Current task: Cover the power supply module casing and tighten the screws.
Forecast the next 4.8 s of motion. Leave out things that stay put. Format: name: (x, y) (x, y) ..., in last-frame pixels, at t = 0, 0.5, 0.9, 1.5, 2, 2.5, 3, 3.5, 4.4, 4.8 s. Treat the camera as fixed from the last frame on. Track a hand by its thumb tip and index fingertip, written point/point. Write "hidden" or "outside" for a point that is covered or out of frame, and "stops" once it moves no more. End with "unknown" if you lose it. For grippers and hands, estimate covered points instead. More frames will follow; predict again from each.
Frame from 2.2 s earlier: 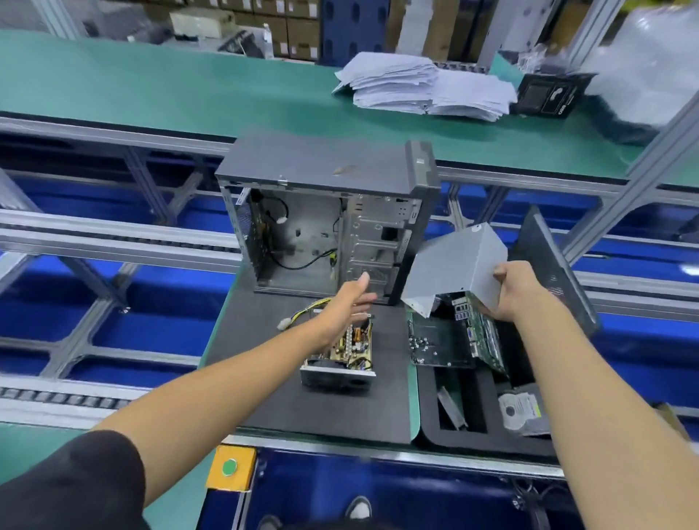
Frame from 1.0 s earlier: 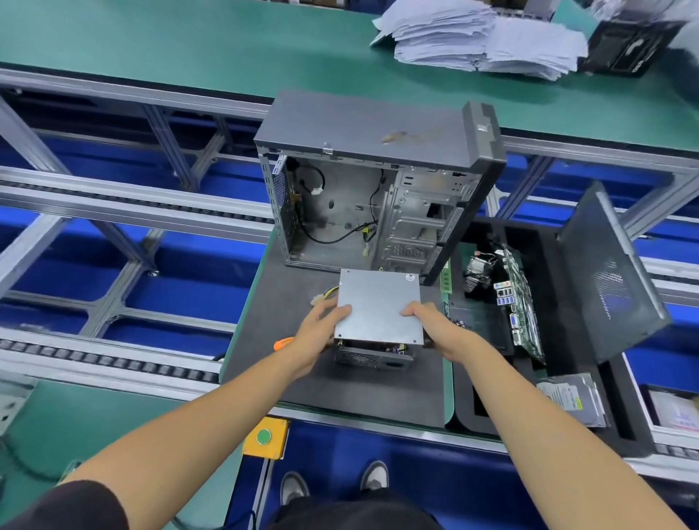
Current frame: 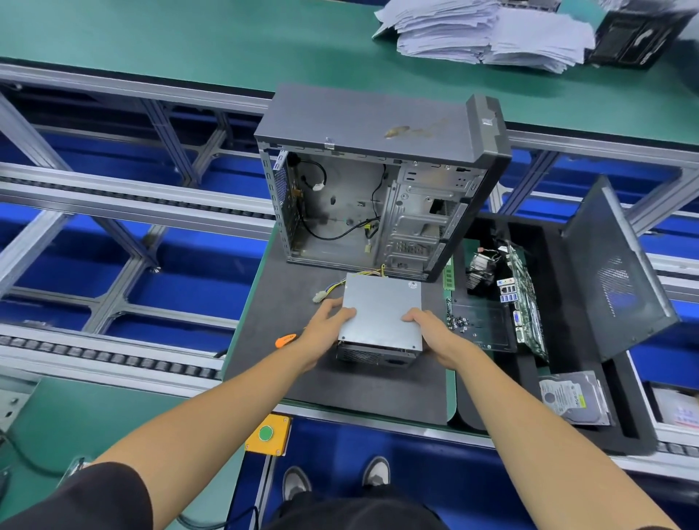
orange and black screwdriver: (286, 340) (286, 340) (286, 340) (286, 340) (286, 340) (286, 340) (286, 340) (286, 340) (298, 338) (301, 333)
left hand: (354, 311)/(350, 305) (353, 311)/(348, 305) (354, 313)/(348, 310) (373, 308)/(349, 299) (371, 308)/(352, 296) (372, 307)/(351, 294) (371, 312)/(344, 307) (372, 312)/(348, 310) (295, 353)/(285, 337) (291, 342)/(284, 339)
right hand: (402, 316)/(405, 321) (400, 321)/(405, 322) (398, 323)/(404, 323) (404, 307)/(403, 311) (402, 307)/(399, 312) (407, 310)/(400, 308) (417, 313)/(401, 310) (411, 307)/(400, 308) (360, 322)/(358, 302) (361, 322)/(359, 303)

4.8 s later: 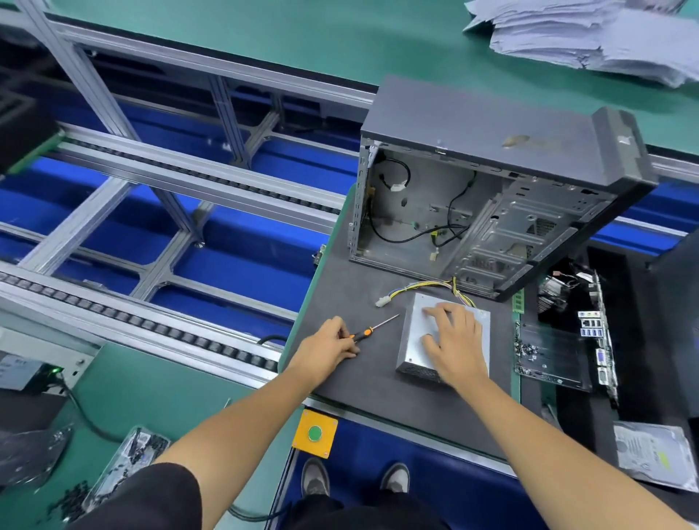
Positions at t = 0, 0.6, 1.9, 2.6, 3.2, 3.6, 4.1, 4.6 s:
orange and black screwdriver: (358, 335) (359, 306) (469, 248) (473, 245) (459, 249) (449, 250) (440, 253) (438, 255)
left hand: (354, 347)/(346, 342) (353, 295)/(356, 294) (423, 296)/(423, 292) (432, 297)/(430, 293) (420, 293)/(420, 288) (419, 294)/(418, 291) (425, 299)/(425, 296) (429, 302)/(423, 297)
right hand: (431, 337)/(428, 315) (354, 312)/(357, 298) (468, 242)/(475, 236) (470, 242)/(475, 233) (456, 254)/(462, 243) (448, 256)/(452, 246) (442, 258)/(445, 249) (439, 262)/(442, 252)

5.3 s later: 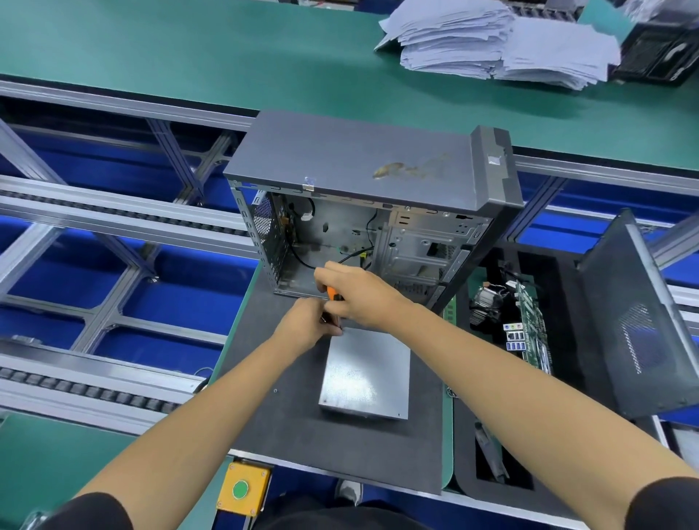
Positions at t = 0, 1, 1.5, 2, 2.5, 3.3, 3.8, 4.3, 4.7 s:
orange and black screwdriver: (333, 295) (328, 302) (339, 311) (345, 297) (354, 276) (353, 273) (355, 272) (360, 279) (360, 277)
left hand: (336, 334)/(333, 330) (341, 330)/(335, 328) (346, 330)/(338, 330) (345, 331)/(338, 333) (321, 317)/(324, 315) (316, 309)/(320, 306) (319, 304)/(325, 304) (328, 317)/(328, 310) (328, 314)/(334, 304)
right hand: (331, 300)/(329, 292) (327, 300)/(320, 293) (335, 292)/(333, 283) (351, 295)/(345, 292) (360, 274)/(359, 266) (361, 270)/(362, 264) (363, 270)/(360, 264) (367, 276)/(366, 271) (370, 274)/(368, 270)

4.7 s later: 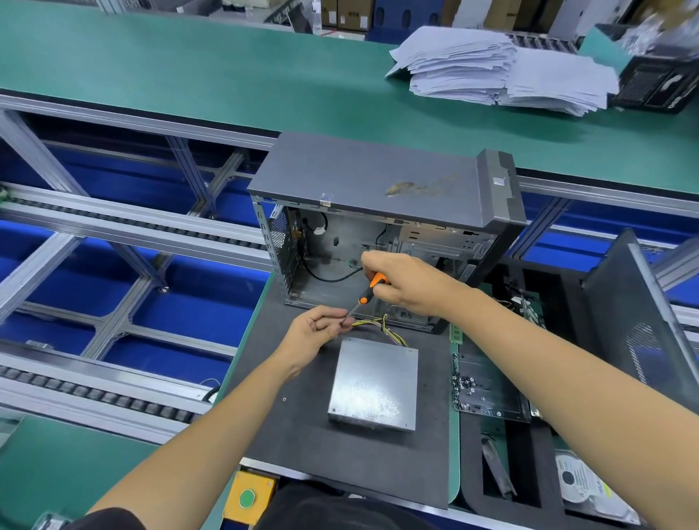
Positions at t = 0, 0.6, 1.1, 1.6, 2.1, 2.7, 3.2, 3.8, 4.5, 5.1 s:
orange and black screwdriver: (371, 288) (365, 305) (363, 305) (358, 308) (351, 310) (352, 320) (349, 315) (353, 316) (342, 311) (344, 312)
left hand: (339, 325)/(344, 315) (346, 345)/(343, 332) (350, 343)/(347, 332) (351, 339)/(345, 327) (349, 340)/(346, 329) (355, 340)/(347, 331) (351, 337)/(344, 334) (356, 332)/(352, 330) (357, 327)/(351, 316) (349, 324)/(354, 325)
right hand: (381, 286)/(379, 281) (375, 302)/(371, 296) (371, 302)/(368, 297) (365, 302)/(363, 299) (355, 306)/(344, 303) (353, 306)/(350, 298) (351, 311)/(337, 298) (358, 304)/(346, 304) (344, 307)/(345, 295) (353, 309)/(341, 308)

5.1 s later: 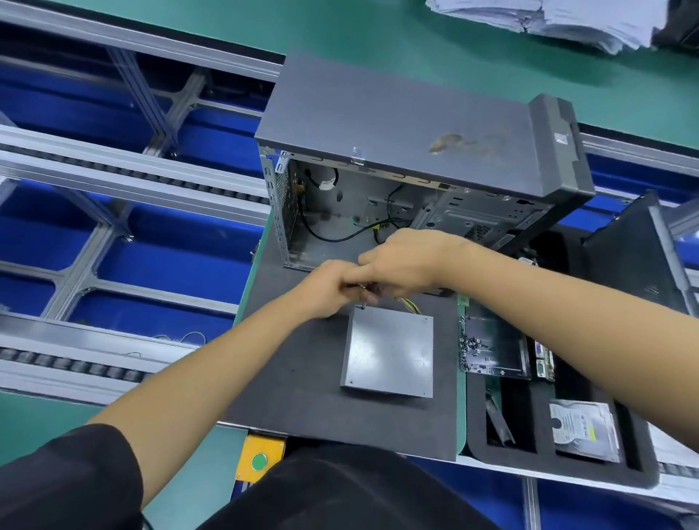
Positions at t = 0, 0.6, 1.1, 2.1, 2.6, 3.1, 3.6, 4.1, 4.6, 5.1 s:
orange and black screwdriver: (368, 286) (361, 280) (355, 279) (364, 278) (358, 282) (354, 282) (366, 281) stops
left hand: (369, 297)/(376, 298) (374, 305)/(375, 288) (378, 302)/(361, 293) (377, 295)/(368, 290) (375, 297)/(367, 299) (378, 308)/(363, 294) (375, 302)/(371, 284) (373, 305)/(382, 289) (373, 304)/(383, 288) (380, 299)/(385, 282)
right hand: (378, 283)/(364, 282) (367, 281)/(360, 271) (369, 275)/(363, 265) (369, 277)/(370, 264) (365, 271)/(366, 264) (363, 277)/(354, 263) (366, 274)/(353, 259) (369, 276)/(362, 268) (364, 280)/(363, 269) (369, 274)/(355, 266)

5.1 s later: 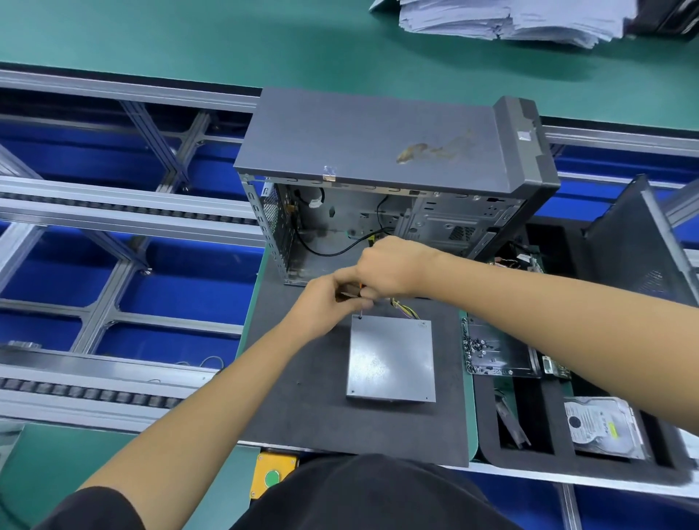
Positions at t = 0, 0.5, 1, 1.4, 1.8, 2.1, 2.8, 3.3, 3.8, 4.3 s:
orange and black screwdriver: (359, 290) (361, 298) (358, 306) (359, 309) (365, 293) (373, 299) (366, 301) (362, 286) (394, 281) (423, 285)
left hand: (371, 307)/(373, 289) (362, 306)/(366, 301) (323, 333)/(318, 319) (298, 389)/(298, 376) (297, 379)/(297, 379) (316, 350)/(318, 350) (338, 341)/(336, 336) (342, 319)/(337, 318) (360, 316)/(359, 312) (388, 319)/(388, 316)
right hand: (357, 283)/(344, 276) (357, 292)/(345, 287) (349, 291)/(349, 276) (351, 291)/(355, 281) (368, 284)/(369, 278) (371, 280)/(389, 275) (363, 280)/(371, 274) (361, 268)/(369, 264) (399, 266)/(408, 265) (430, 269)/(433, 267)

